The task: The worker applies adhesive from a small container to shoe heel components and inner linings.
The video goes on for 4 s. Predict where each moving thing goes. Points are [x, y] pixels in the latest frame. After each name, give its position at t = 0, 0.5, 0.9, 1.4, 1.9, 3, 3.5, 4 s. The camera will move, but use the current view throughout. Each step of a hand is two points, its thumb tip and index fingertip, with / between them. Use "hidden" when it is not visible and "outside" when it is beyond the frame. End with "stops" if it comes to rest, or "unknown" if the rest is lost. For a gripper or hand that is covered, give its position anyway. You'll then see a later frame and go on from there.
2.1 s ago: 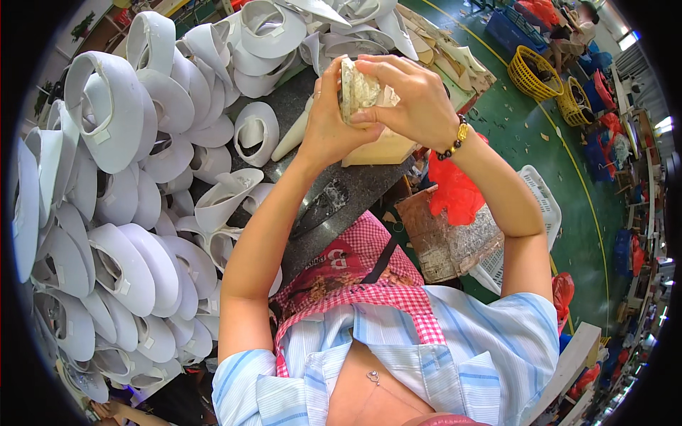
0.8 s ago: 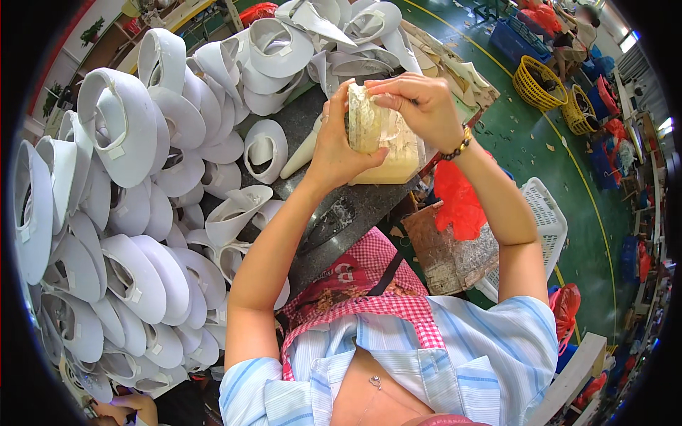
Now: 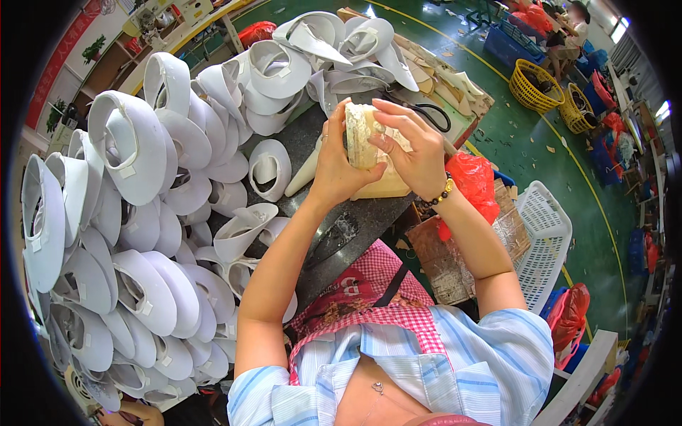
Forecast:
right hand: [379, 132]/[383, 115] [383, 139]/[387, 130] [390, 147]/[391, 135] [371, 163]/[359, 104] [365, 128]/[354, 100] [361, 122]/[355, 105] [356, 107]/[352, 91] [369, 131]/[375, 121]

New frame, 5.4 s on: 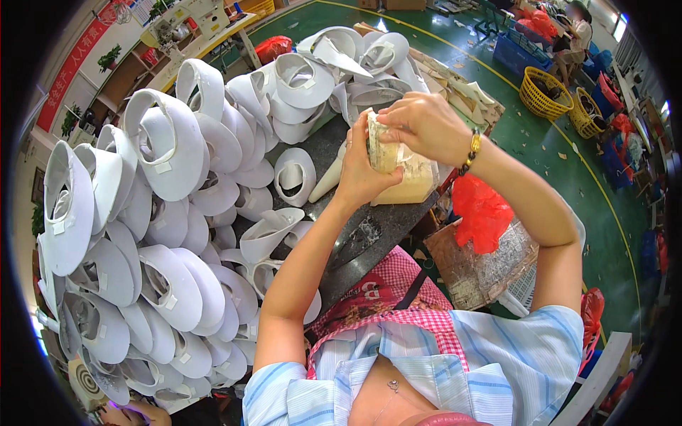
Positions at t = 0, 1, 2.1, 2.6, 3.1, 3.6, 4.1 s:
yellowish plastic glue jug: [401, 164] [396, 160] [378, 163] [387, 156] [401, 147] stops
left hand: [399, 167]/[366, 111] [389, 153]/[358, 102] [364, 162]/[369, 129] [387, 174]/[353, 134] [407, 188]/[359, 132] stops
right hand: [387, 136]/[386, 123] [380, 101]/[380, 95] [396, 90]/[387, 90] [377, 109]/[393, 116] [414, 109]/[413, 120] [408, 106]/[419, 105] [425, 113]/[425, 110]

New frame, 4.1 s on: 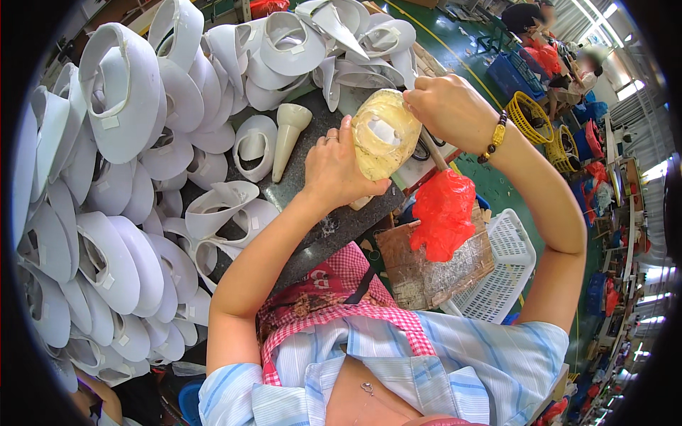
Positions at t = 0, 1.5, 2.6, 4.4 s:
yellowish plastic glue jug: [384, 136] [375, 136] [363, 146] [368, 147]
left hand: [381, 182]/[343, 116] [379, 181]/[336, 120] [346, 148]/[321, 89] [349, 146]/[342, 115]
right hand: [420, 112]/[421, 108] [415, 138]/[420, 133] [425, 155]/[419, 145] [401, 142]/[402, 140]

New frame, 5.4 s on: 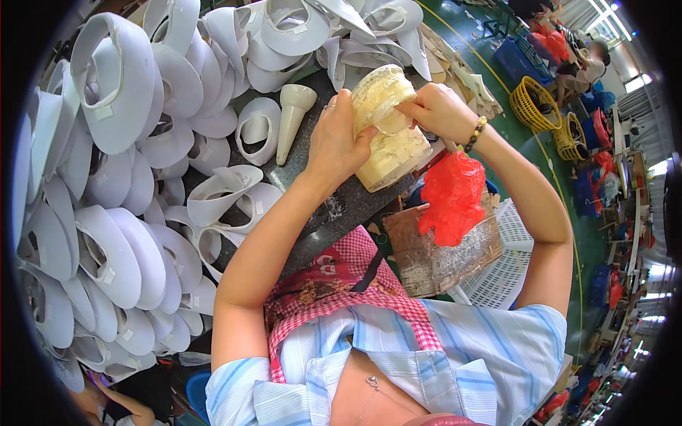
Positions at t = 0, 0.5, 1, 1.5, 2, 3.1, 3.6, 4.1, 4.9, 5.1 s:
yellowish plastic glue jug: [389, 128] [388, 129] [385, 133] [390, 127] [394, 130] [368, 118] [369, 115] [367, 110] stops
black glue brush: [326, 213] [326, 213] [326, 213] [326, 213] [326, 213] [326, 213] [326, 213] [326, 213] [378, 185] [403, 168]
left hand: [370, 130]/[352, 103] [371, 130]/[351, 103] [366, 133]/[350, 107] [370, 132]/[350, 114] [375, 136]/[357, 114] [365, 131]/[336, 111] [368, 127]/[339, 111] [363, 124]/[339, 97] [368, 198]/[379, 170] [404, 182]/[408, 157]
right hand: [399, 103]/[415, 121] [401, 109]/[423, 130] [408, 118]/[427, 139] [440, 117]/[431, 122] [410, 110]/[407, 131] [409, 94]/[397, 116] [380, 105]/[377, 124] [429, 139]/[406, 144] [433, 205]/[419, 197] [432, 213]/[415, 201]

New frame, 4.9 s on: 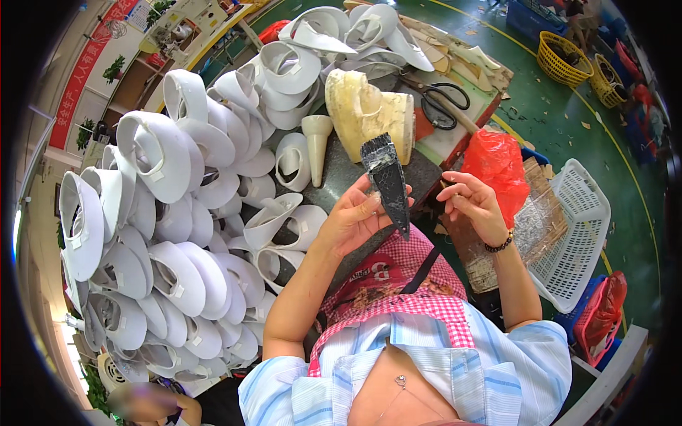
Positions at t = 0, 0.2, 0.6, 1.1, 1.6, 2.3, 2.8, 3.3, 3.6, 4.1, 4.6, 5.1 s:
black glue brush: [388, 183] [412, 162] [421, 99] [403, 98] [393, 100] stops
cream plastic cone cap: [317, 145] [317, 145] [317, 145] [311, 134] [318, 195] [321, 237] [345, 275] [348, 263] [351, 261] [365, 242] [366, 245] [377, 267]
left hand: [379, 197]/[391, 169] [411, 174]/[415, 150] [365, 135]/[326, 114] [325, 162]/[304, 134] [327, 214]/[311, 176] [348, 279]/[351, 243] [351, 312]/[382, 265] [359, 300]/[372, 277] [359, 298]/[371, 276] [370, 293]/[390, 265] [370, 283]/[385, 266] [371, 306]/[395, 293]
right hand: [456, 190]/[442, 186] [455, 198]/[438, 190] [465, 100]/[476, 120] [447, 92]/[442, 106] [356, 169]/[367, 159] [367, 170]/[378, 203] [354, 246]/[373, 231] [362, 247]/[394, 214] [359, 240]/[385, 223] [375, 196]/[391, 206] [378, 164]/[397, 174] [397, 239]/[398, 231]

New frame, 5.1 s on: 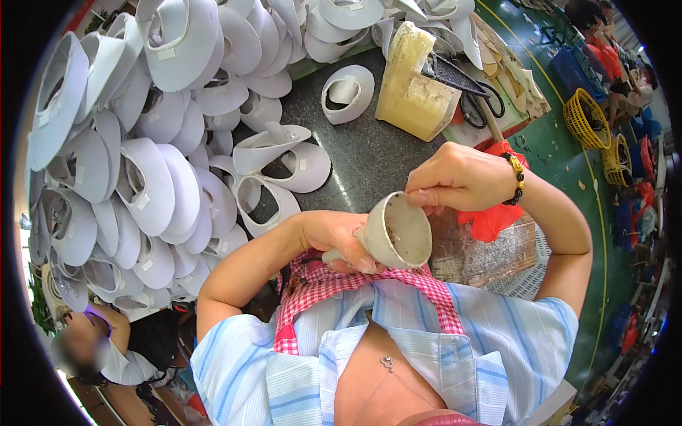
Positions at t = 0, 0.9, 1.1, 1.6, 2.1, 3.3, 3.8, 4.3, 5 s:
yellowish plastic glue jug: [416, 86] [416, 86] [416, 86] [416, 86] [416, 86] [415, 91] [413, 92] [406, 97] [524, 72]
cream plastic cone cap: [390, 233] [384, 213] [394, 221] [404, 224] [446, 152] [452, 76] [443, 81] [432, 81] [557, 68]
left hand: [368, 274]/[391, 266] [354, 258]/[398, 248] [368, 264]/[402, 258] [376, 278]/[416, 260] [485, 178]/[482, 124] [403, 28]/[417, 26] [403, 32]/[413, 28] [392, 35]/[400, 29] [467, 69]/[481, 53]
right hand: [418, 211]/[418, 203] [509, 123]/[493, 147] [402, 184]/[410, 166] [450, 109]/[445, 125] [468, 182]/[476, 152] [486, 98]/[461, 62] [477, 104]/[456, 70] [472, 101]/[448, 62] [570, 105]/[568, 80]

